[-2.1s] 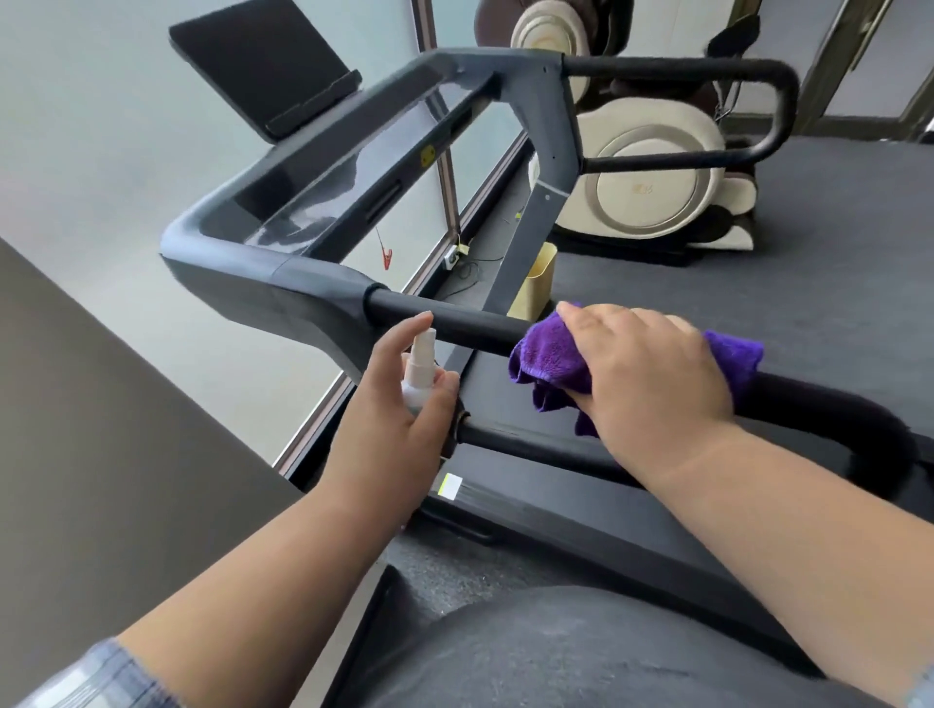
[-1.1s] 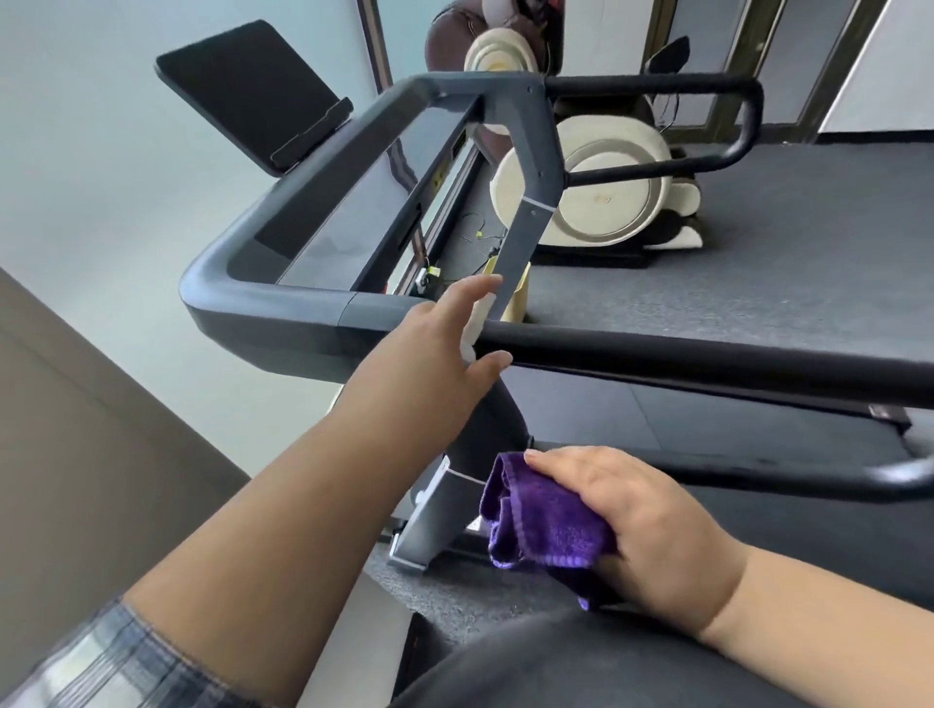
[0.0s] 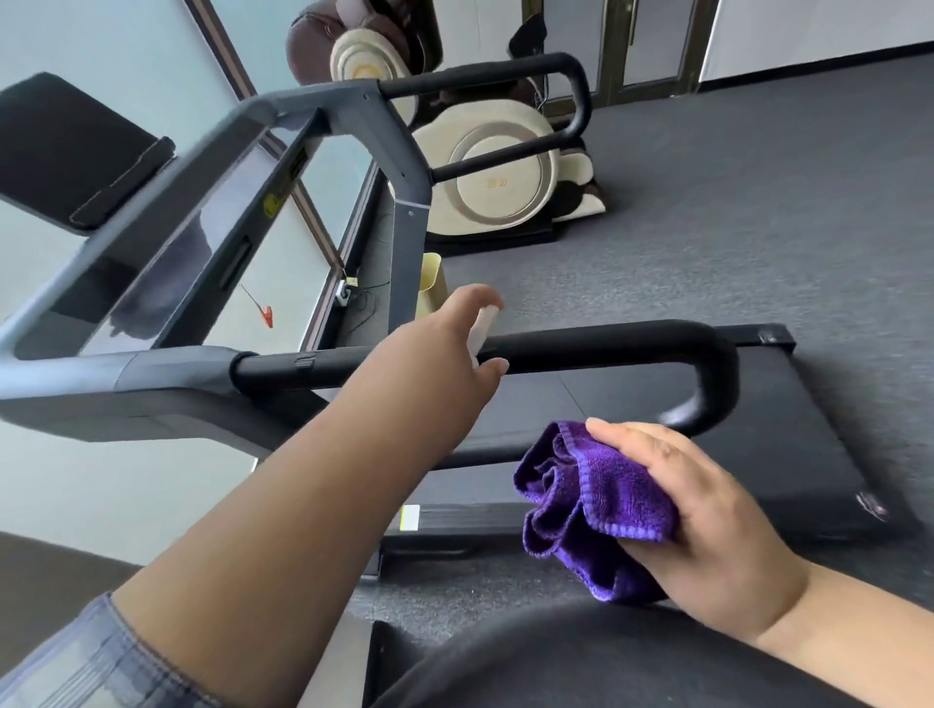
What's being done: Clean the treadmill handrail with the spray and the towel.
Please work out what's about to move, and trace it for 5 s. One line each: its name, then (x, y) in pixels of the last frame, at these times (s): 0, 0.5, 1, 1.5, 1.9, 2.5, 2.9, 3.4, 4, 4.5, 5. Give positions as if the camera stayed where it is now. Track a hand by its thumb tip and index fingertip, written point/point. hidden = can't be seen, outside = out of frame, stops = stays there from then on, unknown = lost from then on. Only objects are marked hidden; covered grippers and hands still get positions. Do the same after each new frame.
small white spray bottle: (480, 333) (637, 336) (581, 421) (589, 464) (581, 496) (581, 490) (505, 498) (297, 515) (195, 520) (198, 515) (194, 528)
purple towel: (595, 508) (752, 517) (815, 303) (615, 343) (631, 358) (600, 358) (524, 357) (348, 367) (317, 372) (302, 382) (369, 368)
left hand: (503, 351)/(495, 296) (659, 354)/(650, 303) (617, 428)/(593, 368) (622, 462)/(605, 400) (619, 487)/(597, 432) (618, 484)/(598, 424) (545, 488)/(509, 432) (344, 505)/(301, 451) (248, 515)/(200, 463) (249, 514)/(205, 459) (246, 528)/(203, 473)
right hand: (600, 514)/(587, 421) (763, 521)/(723, 422) (815, 296)/(823, 219) (572, 372)/(522, 313) (624, 397)/(590, 320) (587, 376)/(549, 311) (489, 380)/(463, 323) (324, 379)/(277, 336) (294, 391)/(252, 332) (288, 405)/(289, 362) (372, 403)/(326, 332)

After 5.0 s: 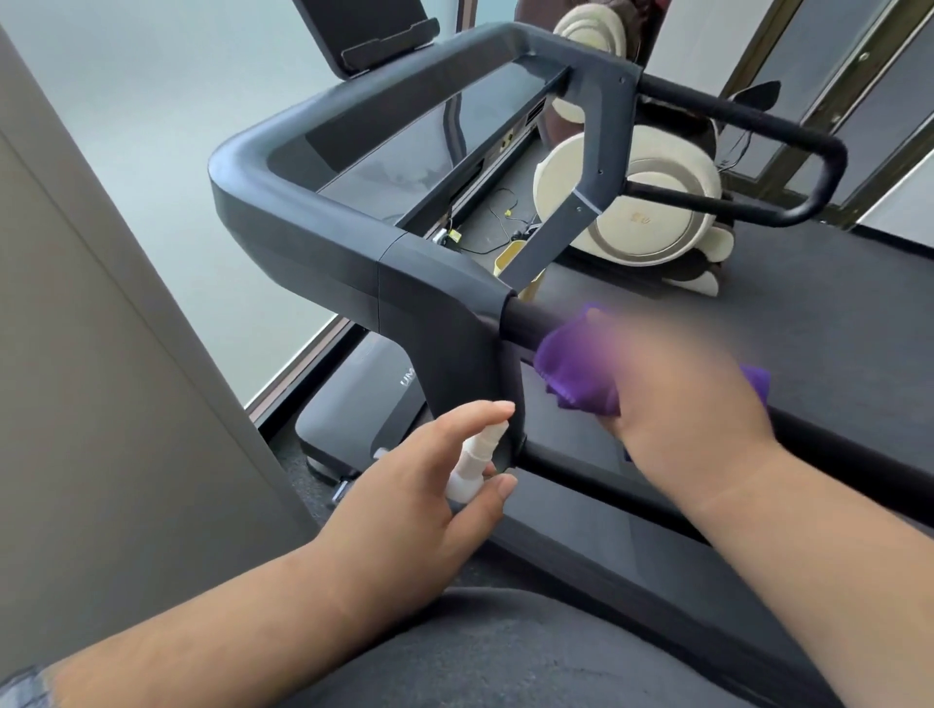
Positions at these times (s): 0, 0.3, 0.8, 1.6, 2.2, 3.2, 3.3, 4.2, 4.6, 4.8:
small white spray bottle: (473, 464) (472, 459) (487, 463) (515, 463) (577, 470) (801, 531) (850, 553) outside outside outside
purple towel: (628, 372) (554, 339) (578, 346) (537, 333) (524, 329) (660, 375) (720, 397) (927, 496) (895, 472) (904, 483)
left hand: (513, 490)/(523, 418) (512, 483)/(522, 416) (528, 491)/(536, 417) (549, 492)/(565, 413) (607, 487)/(624, 411) (817, 547)/(855, 471) (860, 572)/(916, 495) outside outside outside
right hand: (604, 405)/(604, 313) (535, 346)/(524, 276) (533, 366)/(541, 282) (508, 344)/(529, 322) (508, 333)/(531, 312) (651, 376)/(658, 341) (704, 405)/(723, 379) (909, 506)/(920, 463) (857, 471)/(862, 425) (889, 492)/(898, 447)

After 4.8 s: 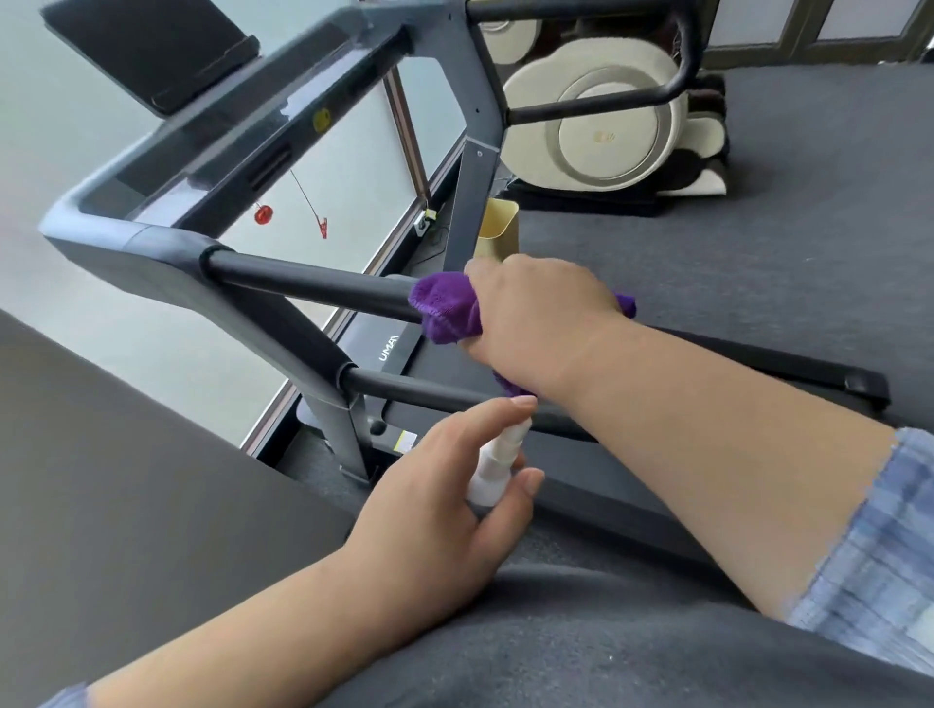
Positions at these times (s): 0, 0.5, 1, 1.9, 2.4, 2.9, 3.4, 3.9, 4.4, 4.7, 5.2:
small white spray bottle: (495, 466) (530, 499) (495, 501) (497, 504) (453, 471) (262, 406) (124, 386) (150, 394) (271, 432) (387, 445) (442, 456)
purple towel: (489, 314) (591, 343) (630, 392) (600, 362) (541, 327) (392, 295) (265, 275) (325, 288) (518, 330) (574, 343) (620, 377)
left hand: (530, 473)/(526, 400) (564, 513)/(578, 449) (530, 519)/(542, 451) (534, 521)/(541, 450) (490, 490)/(493, 421) (304, 422)/(284, 357) (163, 405)/(139, 349) (189, 428)/(165, 375) (321, 459)/(303, 397) (426, 479)/(428, 422) (478, 485)/(492, 427)
right hand: (465, 324)/(482, 285) (565, 351)/(597, 295) (590, 397)/(639, 336) (576, 390)/(630, 309) (511, 323)/(492, 279) (364, 302)/(341, 244) (233, 259)/(225, 223) (319, 287)/(302, 251) (512, 322)/(500, 276) (570, 357)/(601, 292) (589, 400)/(652, 337)

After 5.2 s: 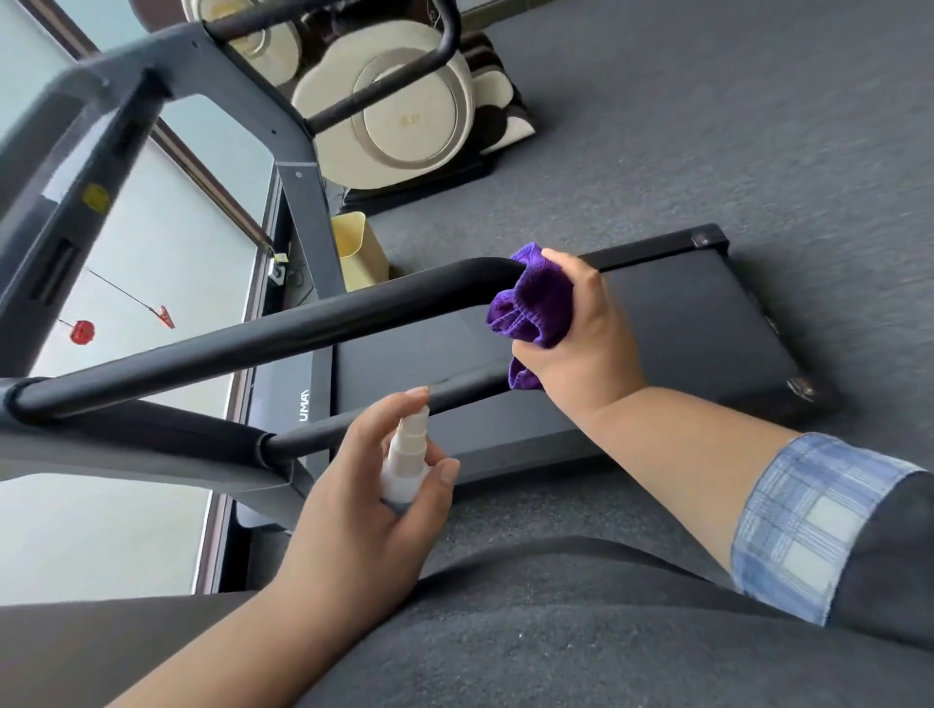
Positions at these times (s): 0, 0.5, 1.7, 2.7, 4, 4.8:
small white spray bottle: (406, 463) (361, 489) (280, 499) (159, 564) (136, 539) (280, 486)
purple towel: (533, 307) (554, 457) (414, 405) (313, 434) (325, 428) (425, 400)
left hand: (457, 472)/(441, 403) (413, 496)/(396, 441) (330, 494)/(288, 443) (203, 556)/(159, 503) (173, 547)/(149, 492) (326, 491)/(299, 435)
right hand: (517, 341)/(542, 256) (533, 444)/(552, 409) (393, 440)/(363, 383) (300, 458)/(275, 426) (307, 462)/(302, 428) (412, 443)/(388, 384)

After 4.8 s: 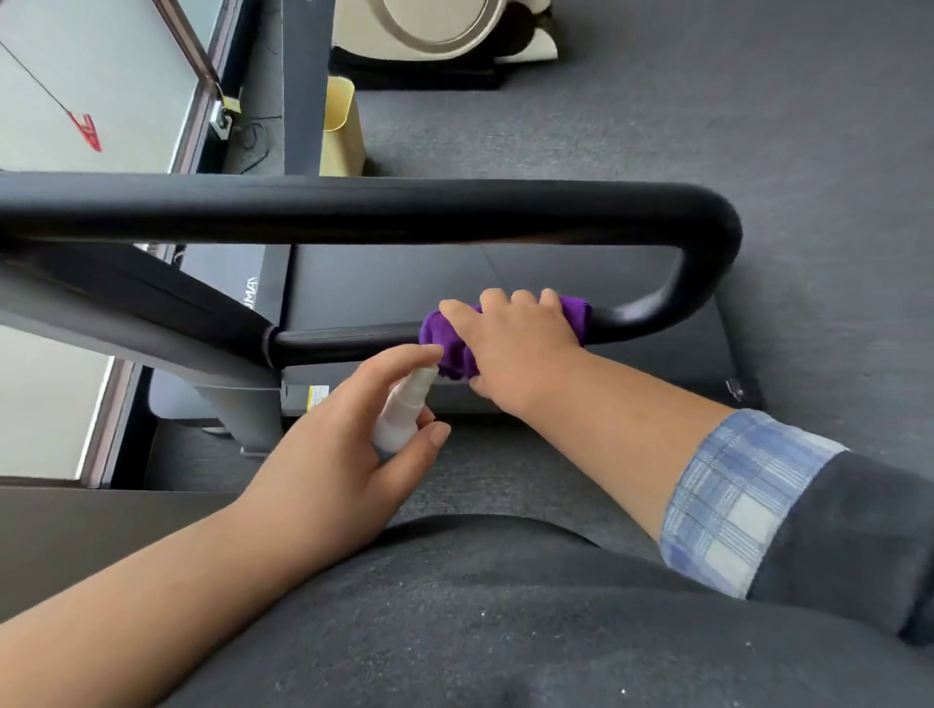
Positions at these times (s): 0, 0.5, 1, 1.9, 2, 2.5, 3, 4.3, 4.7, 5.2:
small white spray bottle: (401, 413) (553, 414) (580, 424) (519, 454) (527, 447) (403, 448) (239, 450) (304, 399) (303, 356) (335, 350)
purple towel: (496, 333) (599, 317) (614, 314) (529, 349) (532, 345) (495, 345) (342, 353) (470, 360) (542, 349) (481, 456)
left hand: (448, 428)/(450, 355) (585, 428)/(619, 361) (613, 440)/(636, 363) (551, 456)/(564, 386) (558, 449)/(576, 380) (447, 453)/(441, 379) (295, 464)/(278, 389) (347, 425)/(349, 360) (344, 369)/(327, 304) (348, 359)/(330, 315)
right hand: (471, 377)/(454, 305) (584, 356)/(568, 324) (606, 357)/(602, 338) (534, 383)/(518, 294) (544, 377)/(533, 296) (466, 371)/(443, 303) (320, 355)/(304, 322) (440, 372)/(450, 327) (532, 360)/(520, 305) (483, 488)/(449, 409)

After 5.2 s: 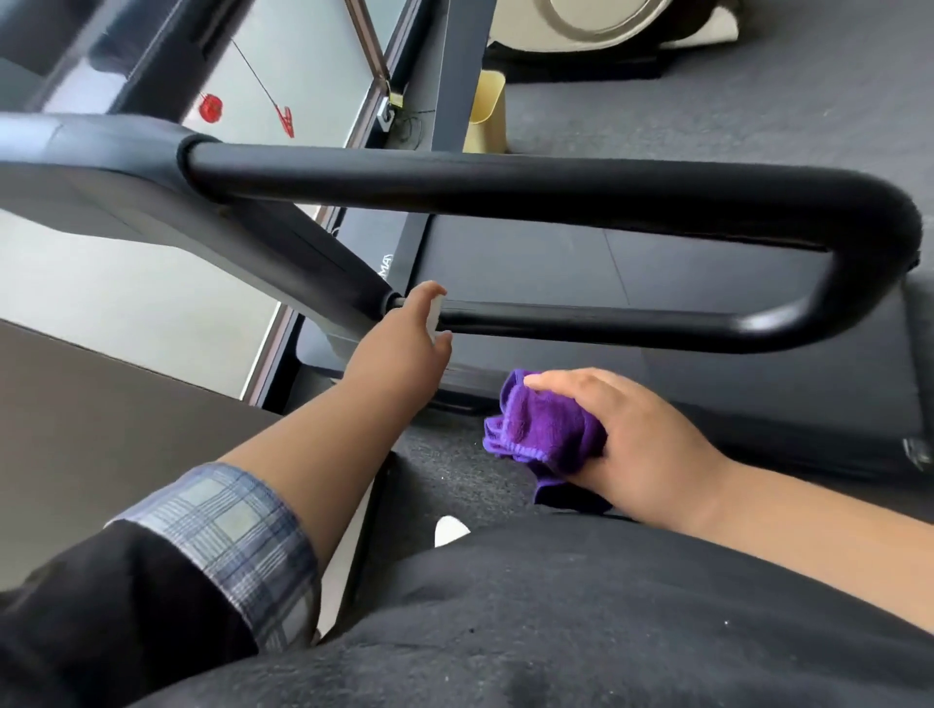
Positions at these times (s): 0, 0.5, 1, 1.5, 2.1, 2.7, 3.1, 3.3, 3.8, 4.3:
small white spray bottle: (435, 317) (514, 315) (625, 320) (654, 323) (552, 421) (463, 427) (393, 386) (341, 400) (331, 404) (332, 414)
purple towel: (547, 435) (635, 456) (733, 476) (764, 471) (664, 327) (596, 343) (540, 333) (507, 326) (455, 332) (417, 328)
left hand: (445, 327)/(436, 285) (526, 325)/(522, 282) (641, 334)/(634, 284) (681, 336)/(669, 284) (582, 429)/(563, 377) (490, 437)/(482, 389) (418, 397)/(413, 350) (367, 415)/(361, 367) (353, 417)/(350, 367) (355, 424)/(351, 376)
right hand: (544, 467)/(524, 384) (635, 494)/(603, 405) (736, 521)/(708, 420) (763, 515)/(731, 412) (653, 326)/(664, 281) (573, 366)/(569, 290) (518, 361)/(534, 300) (483, 351)/(494, 299) (442, 356)/(437, 309) (403, 341)/(399, 306)

